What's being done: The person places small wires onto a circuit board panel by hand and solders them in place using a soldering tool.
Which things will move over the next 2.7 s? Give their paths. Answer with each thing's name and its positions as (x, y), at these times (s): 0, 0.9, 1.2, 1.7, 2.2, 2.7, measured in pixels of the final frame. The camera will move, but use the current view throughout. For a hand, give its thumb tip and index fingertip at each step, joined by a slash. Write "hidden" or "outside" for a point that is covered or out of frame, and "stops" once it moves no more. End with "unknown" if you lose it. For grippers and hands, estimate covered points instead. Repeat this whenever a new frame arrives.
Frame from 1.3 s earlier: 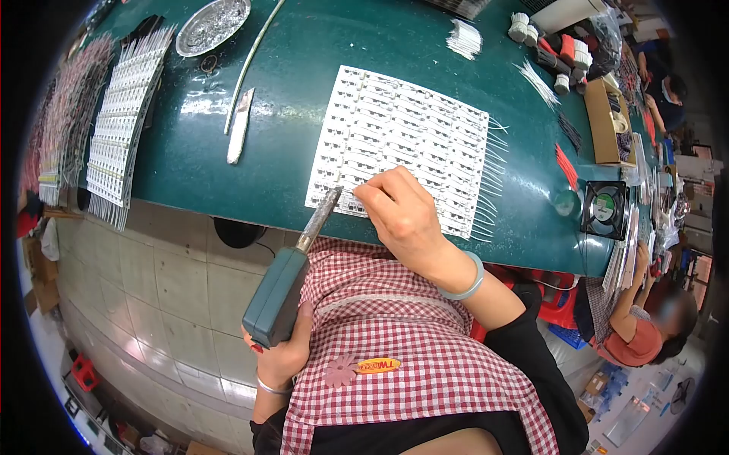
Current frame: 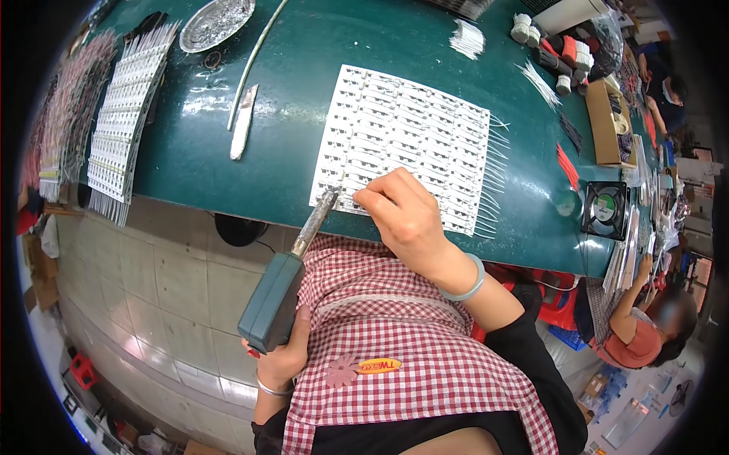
green soldering gun: (278, 289) (273, 294) (270, 295) (284, 302) (291, 300) (276, 305)
left hand: (300, 314)/(285, 290) (299, 313)/(288, 299) (294, 317)/(277, 291) (305, 324)/(292, 303) (312, 321)/(301, 310) (300, 327)/(286, 307)
right hand: (374, 206)/(364, 196) (375, 206)/(364, 195) (395, 212)/(385, 204) (378, 215)/(371, 209) stops

